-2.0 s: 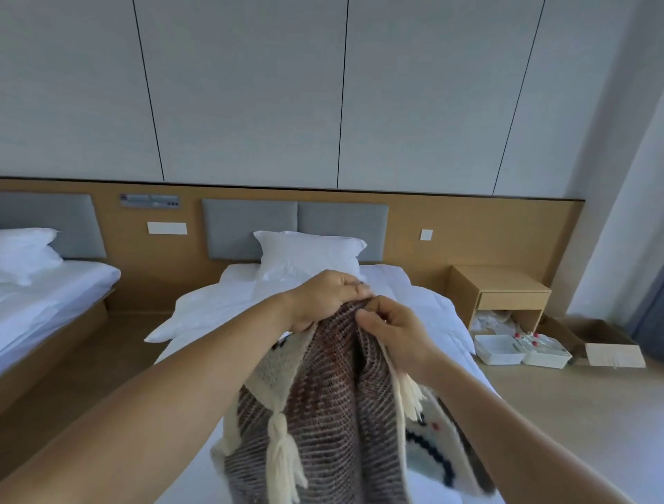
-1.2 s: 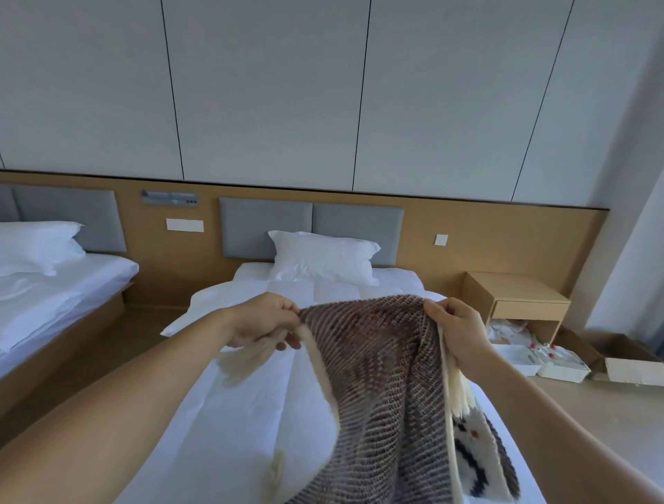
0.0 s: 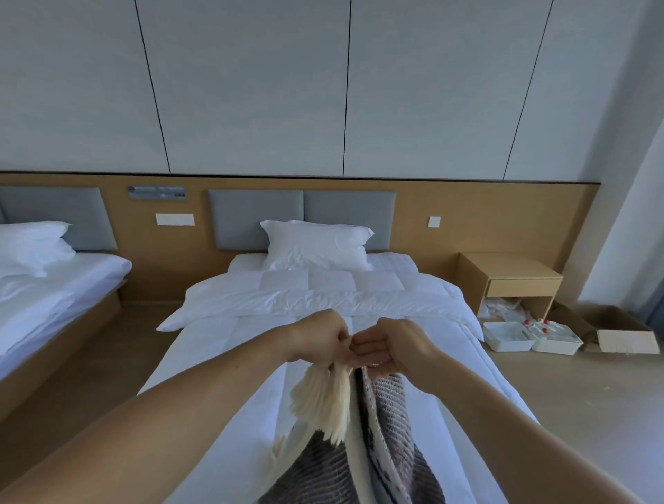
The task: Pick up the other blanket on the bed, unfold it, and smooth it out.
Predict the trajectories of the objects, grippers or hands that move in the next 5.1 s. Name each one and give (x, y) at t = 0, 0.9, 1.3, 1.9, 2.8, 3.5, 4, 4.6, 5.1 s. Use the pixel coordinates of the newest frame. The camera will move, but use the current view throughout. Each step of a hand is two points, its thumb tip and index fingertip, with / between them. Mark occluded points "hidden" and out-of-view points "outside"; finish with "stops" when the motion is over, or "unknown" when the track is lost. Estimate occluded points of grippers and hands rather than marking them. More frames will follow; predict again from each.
patterned knit blanket with tassels: (355, 442) (300, 339) (321, 342) (309, 336) (284, 350) (315, 363) (324, 366) (319, 348) (309, 377)
left hand: (360, 357)/(339, 361) (287, 176)/(291, 182) (278, 154)/(288, 154) (283, 147)/(296, 146) (263, 171)/(275, 177) (219, 233)/(225, 241) (248, 259)/(239, 263) (236, 258)/(244, 269) (298, 266)/(314, 261)
right hand: (374, 334)/(355, 349) (316, 322)/(343, 336) (367, 277)/(381, 292) (334, 305)/(362, 314) (328, 346)/(344, 355) (363, 293)/(378, 296) (371, 287)/(385, 290) (354, 250)/(330, 266) (307, 277)/(310, 285)

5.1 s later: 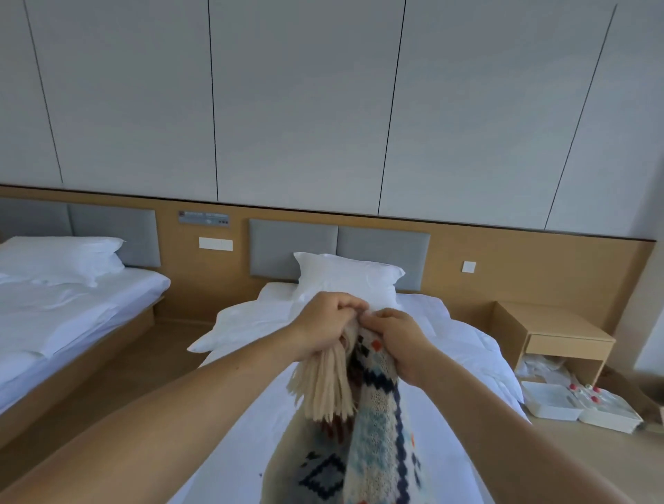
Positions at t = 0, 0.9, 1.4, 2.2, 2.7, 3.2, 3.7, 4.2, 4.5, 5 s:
patterned knit blanket with tassels: (353, 426) (366, 436) (350, 405) (346, 398) (364, 390) (359, 393) (396, 395) (455, 438) (475, 483) (453, 483)
left hand: (348, 308)/(364, 304) (365, 332)/(360, 331) (297, 277)/(296, 281) (281, 260)/(282, 259) (275, 262)/(281, 270) (280, 268)/(283, 272) (345, 262)/(344, 264) (436, 330)/(424, 319) (479, 388)/(465, 384) (452, 388)/(441, 400)
right hand: (357, 320)/(359, 329) (379, 369)/(387, 371) (432, 381)/(438, 365) (437, 376)/(467, 386) (464, 320)/(509, 328) (457, 333)/(463, 334) (478, 336)/(461, 313) (537, 430)/(522, 407) (496, 418)/(498, 411) (448, 400)/(466, 408)

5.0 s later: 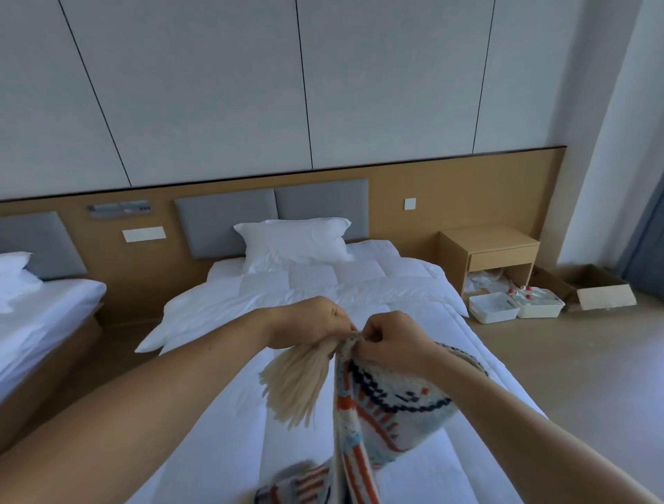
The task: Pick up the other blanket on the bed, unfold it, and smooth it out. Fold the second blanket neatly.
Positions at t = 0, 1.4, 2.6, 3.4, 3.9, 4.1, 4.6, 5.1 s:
patterned knit blanket with tassels: (363, 421) (282, 329) (480, 303) (351, 478) outside outside outside outside
left hand: (355, 333)/(349, 346) (217, 177)/(228, 175) (427, 164)/(438, 159) (275, 385)/(284, 388) outside outside outside outside
right hand: (356, 345)/(371, 348) (367, 266)/(377, 263) (613, 212)/(649, 205) outside outside outside outside outside

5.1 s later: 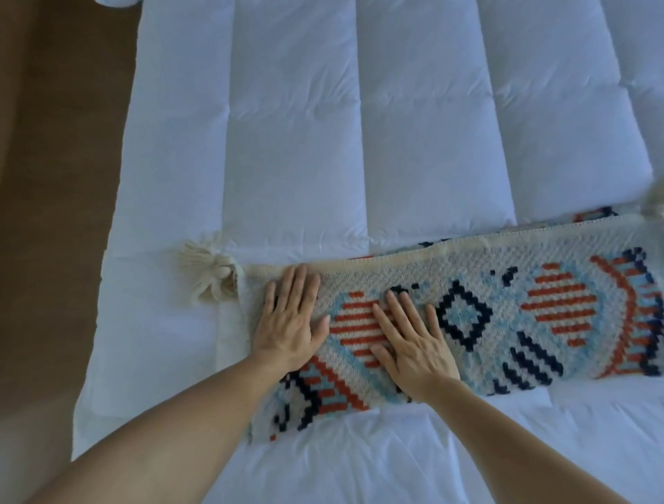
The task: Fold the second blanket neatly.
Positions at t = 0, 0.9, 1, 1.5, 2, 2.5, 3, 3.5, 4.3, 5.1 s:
patterned knit blanket with tassels: (456, 322) (469, 320) (468, 319) (465, 318) (463, 319) (454, 316) (460, 314) (481, 313) (474, 313) (456, 313)
left hand: (326, 314)/(310, 273) (393, 262)/(389, 256) (397, 269)/(392, 264) (391, 259)/(375, 278) (383, 258)/(380, 253) (371, 260)/(364, 256) (509, 244)/(496, 231) (547, 232)/(533, 250) (534, 227)/(522, 243) (504, 231)/(492, 235)
right hand: (373, 343)/(378, 303) (482, 259)/(485, 251) (482, 260)/(483, 259) (487, 252)/(488, 251) (479, 243)/(483, 242) (475, 232)/(483, 233) (553, 229)/(560, 223) (659, 243)/outside (641, 220)/(649, 223) (629, 195)/(622, 195)

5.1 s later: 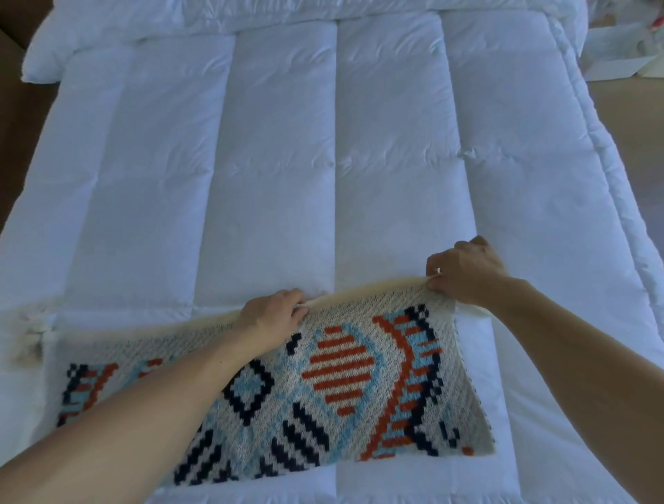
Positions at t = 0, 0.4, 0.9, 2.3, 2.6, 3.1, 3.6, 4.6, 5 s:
patterned knit blanket with tassels: (259, 387) (258, 390) (284, 384) (314, 378) (321, 373) stops
left hand: (306, 305)/(301, 307) (348, 303)/(335, 291) (446, 287)/(428, 293) (503, 300)/(482, 293) (523, 282)/(510, 289) (486, 345)/(480, 299) (376, 358)/(357, 319) (397, 443)/(392, 350) (363, 453)/(349, 357)
right hand: (426, 273)/(427, 270) (437, 277)/(447, 254) (463, 405)/(470, 416) (532, 422)/(518, 439) (531, 425)/(546, 436) (516, 385)/(535, 353) (472, 367)/(493, 333) (411, 441)/(413, 360) (421, 427)/(430, 351)

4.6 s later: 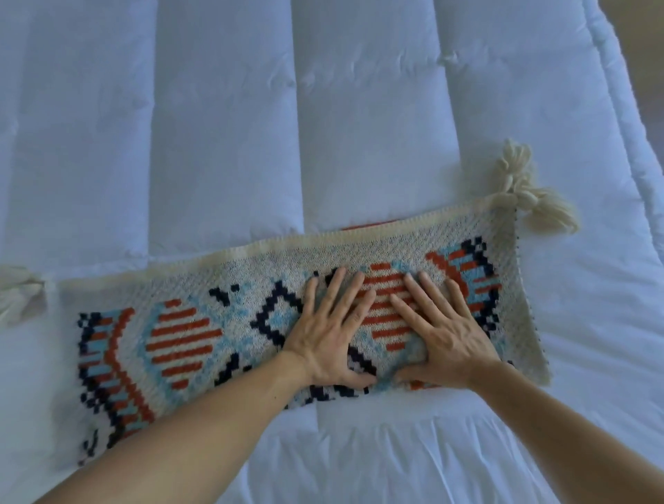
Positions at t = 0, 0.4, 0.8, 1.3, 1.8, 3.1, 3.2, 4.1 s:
patterned knit blanket with tassels: (290, 322) (290, 322) (290, 322) (290, 322) (290, 322) (290, 322) (287, 325) (319, 327)
left hand: (378, 377)/(369, 285) (341, 390)/(323, 296) (284, 325)/(278, 279) (231, 309)/(213, 268) (221, 374)/(206, 307) (68, 309)/(77, 311) (72, 304)/(83, 307) (109, 204)/(146, 200)
right hand: (392, 373)/(392, 293) (402, 359)/(410, 282) (314, 306)/(321, 258) (266, 303)/(277, 254) (212, 375)/(220, 314) (83, 464)/(81, 395) (95, 462)/(84, 402) (193, 416)/(174, 434)

